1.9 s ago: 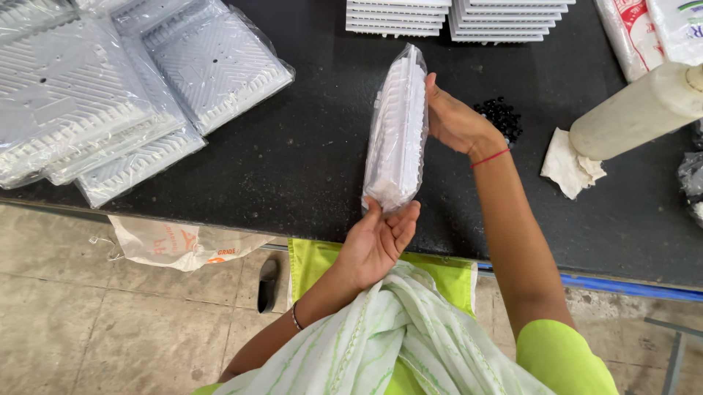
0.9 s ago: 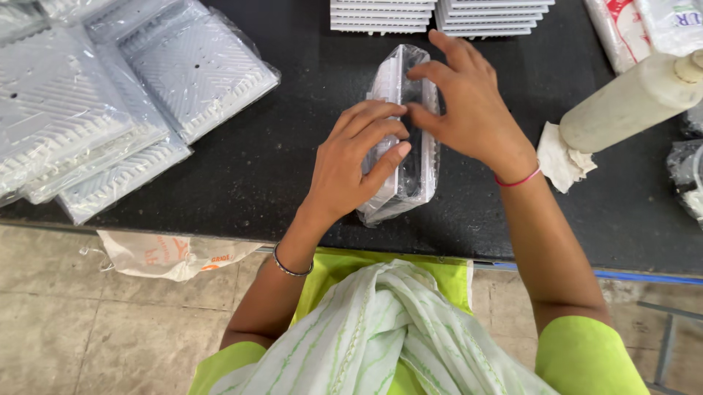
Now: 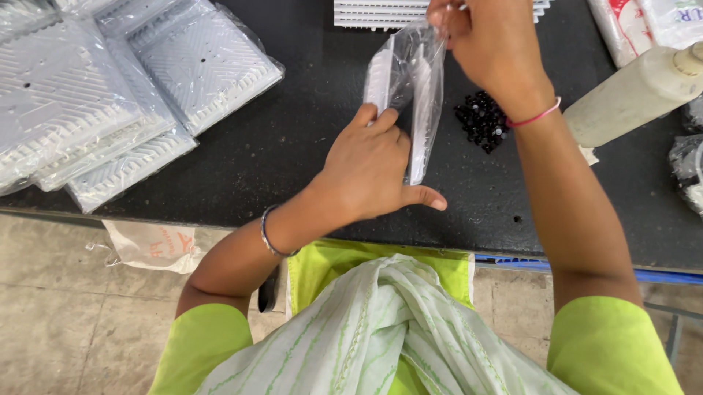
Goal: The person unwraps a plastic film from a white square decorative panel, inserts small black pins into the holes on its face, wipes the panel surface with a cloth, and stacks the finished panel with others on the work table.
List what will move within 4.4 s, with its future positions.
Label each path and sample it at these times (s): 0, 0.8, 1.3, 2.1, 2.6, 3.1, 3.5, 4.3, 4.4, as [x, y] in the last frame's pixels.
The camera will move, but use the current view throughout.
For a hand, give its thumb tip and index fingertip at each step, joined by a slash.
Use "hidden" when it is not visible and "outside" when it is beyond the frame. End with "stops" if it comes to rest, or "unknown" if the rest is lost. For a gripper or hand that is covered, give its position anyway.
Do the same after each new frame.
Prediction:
white square ribbed panel: [379, 97] [369, 137] [371, 87] [387, 130] [388, 136] [389, 140] [389, 142] [386, 114] [377, 116]
clear plastic bag: [409, 88] [372, 113] [381, 71] [409, 136] [409, 148] [405, 152] [299, 142] [57, 242] hidden
left hand: [443, 210]/[389, 154] [352, 129]/[336, 130] [391, 141]/[376, 123] [481, 222]/[487, 213] [324, 110]/[321, 115] [325, 117]/[322, 120] [244, 116]/[242, 107] [100, 257]/[88, 253] [140, 210]/[135, 211]

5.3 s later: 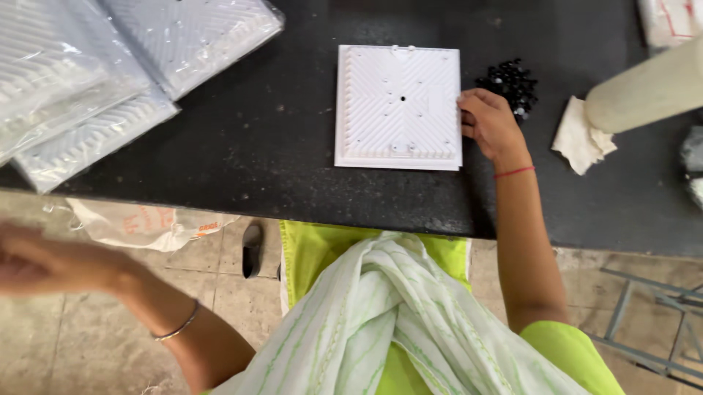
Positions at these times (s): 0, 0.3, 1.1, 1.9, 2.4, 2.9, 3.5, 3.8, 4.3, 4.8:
small black pin: hidden hidden hidden [522, 114] [405, 94] [400, 94] [401, 92] [404, 85] [403, 91] [401, 96]
left hand: [4, 232]/outside [307, 66]/[301, 51] [329, 20]/[327, 22] [328, 13]/[326, 21] [330, 10]/[328, 15] [327, 14]/[322, 19] [328, 9]/[325, 16] outside/[328, 4] outside/[330, 4] [334, 24]/[334, 48]
right hand: [462, 98]/[457, 99] [458, 117]/[452, 115] [517, 125]/[520, 117] [519, 114]/[524, 104] [409, 95]/[404, 85] [404, 97]/[398, 89] [415, 103]/[402, 90] [420, 99]/[406, 88] [423, 91]/[407, 84] [467, 95]/[460, 71]

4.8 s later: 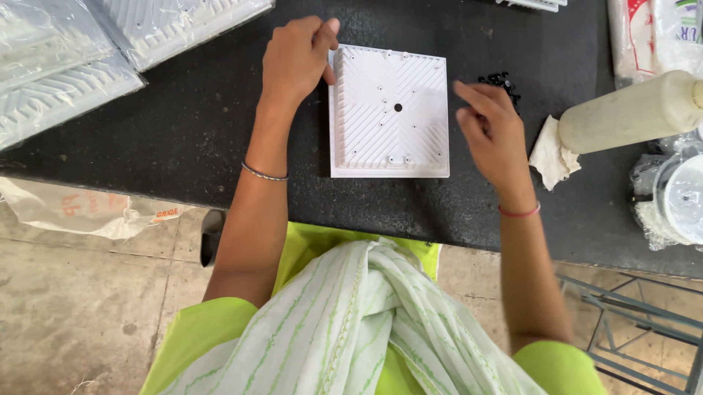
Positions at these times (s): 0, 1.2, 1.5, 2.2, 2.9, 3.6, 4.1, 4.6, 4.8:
white square ribbed panel: [393, 109] [427, 64] [410, 83] [407, 58] [400, 44] outside outside outside outside
left hand: [337, 24]/[332, 47] outside [344, 17]/[378, 35] [327, 4]/[368, 18] outside/[361, 5] outside outside outside outside
right hand: [463, 115]/[459, 91] [508, 96]/[506, 96] [494, 107]/[489, 96] [457, 133]/[458, 104] [436, 146]/[448, 90] [379, 103]/[367, 76] [388, 59]/[369, 45] outside outside

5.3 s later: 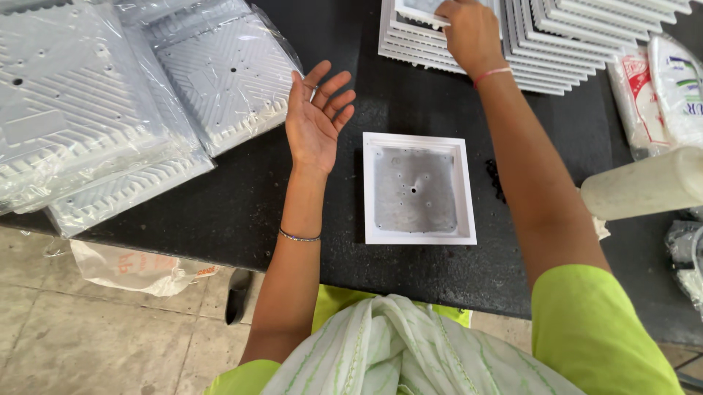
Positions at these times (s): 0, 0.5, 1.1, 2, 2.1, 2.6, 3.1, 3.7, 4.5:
white square ribbed panel: [445, 7] hidden hidden hidden hidden hidden hidden hidden [507, 60]
white square ribbed panel: [416, 190] [416, 190] [416, 190] [421, 196] [416, 202] [414, 205] [411, 191] [400, 190] [402, 196]
white cloth: [600, 228] [600, 228] [600, 228] [600, 228] [600, 228] [600, 228] [600, 228] [600, 228] [577, 213]
left hand: [293, 79]/[326, 66] [306, 85]/[335, 81] [362, 128]/[359, 125] [376, 140]/[365, 145] [377, 141]/[356, 155] [403, 142]/[386, 152] [383, 133]/[369, 134] [362, 127]/[352, 139] [366, 131]/[357, 133]
right hand: [445, 24]/[439, 17] [447, 80]/[456, 64] [501, 218]/[499, 212] [510, 218]/[507, 212] [521, 223]/[518, 217] [479, 267]/[463, 259] [506, 200]/[507, 193] [487, 227]/[492, 212] [574, 221]/[584, 226]

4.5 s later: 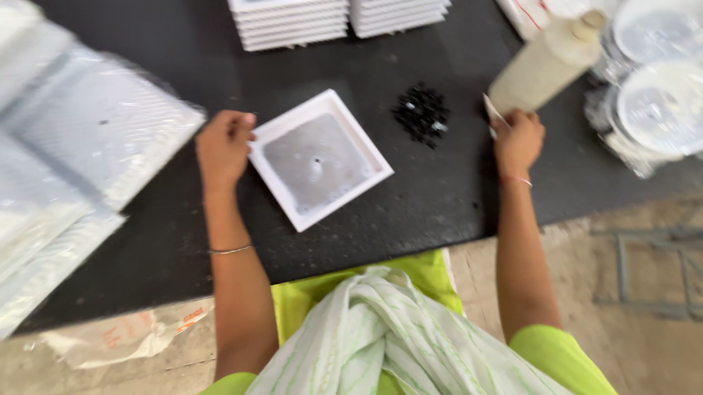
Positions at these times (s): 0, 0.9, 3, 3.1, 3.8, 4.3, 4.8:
white cloth: [497, 114] hidden hidden hidden [420, 138] [379, 144] [376, 138]
translucent plastic bottle: [544, 66] [544, 66] hidden [559, 75] [547, 67] stops
left hand: [251, 115]/[248, 121] [246, 120]/[245, 124] [235, 115]/[234, 120] [243, 115]/[237, 119] [264, 135]/[246, 126] [282, 120]/[282, 107] [281, 118]/[285, 104]

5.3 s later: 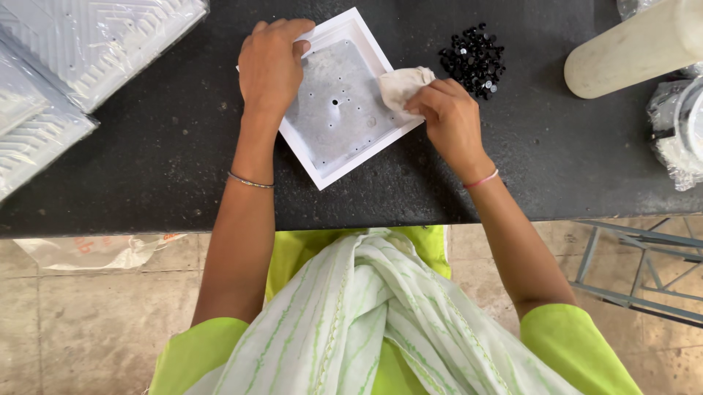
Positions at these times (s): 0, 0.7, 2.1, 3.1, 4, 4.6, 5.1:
white square ribbed panel: [335, 100] [336, 109] [333, 112] [340, 132] stops
white cloth: [404, 89] [454, 98] [368, 60] [548, 132] stops
translucent plastic bottle: [638, 47] [638, 47] [638, 47] [638, 47] [634, 94] [602, 111] [602, 111]
left hand: [302, 44]/[309, 27] [305, 51]/[308, 31] [295, 55]/[299, 35] [256, 38]/[258, 30] [242, 31]/[244, 23] [126, 23]/outside [175, 15]/[194, 14]
right hand: [423, 109]/[413, 109] [469, 103]/[471, 97] [385, 71]/[385, 70] [588, 97]/[652, 91] [610, 79]/outside unknown

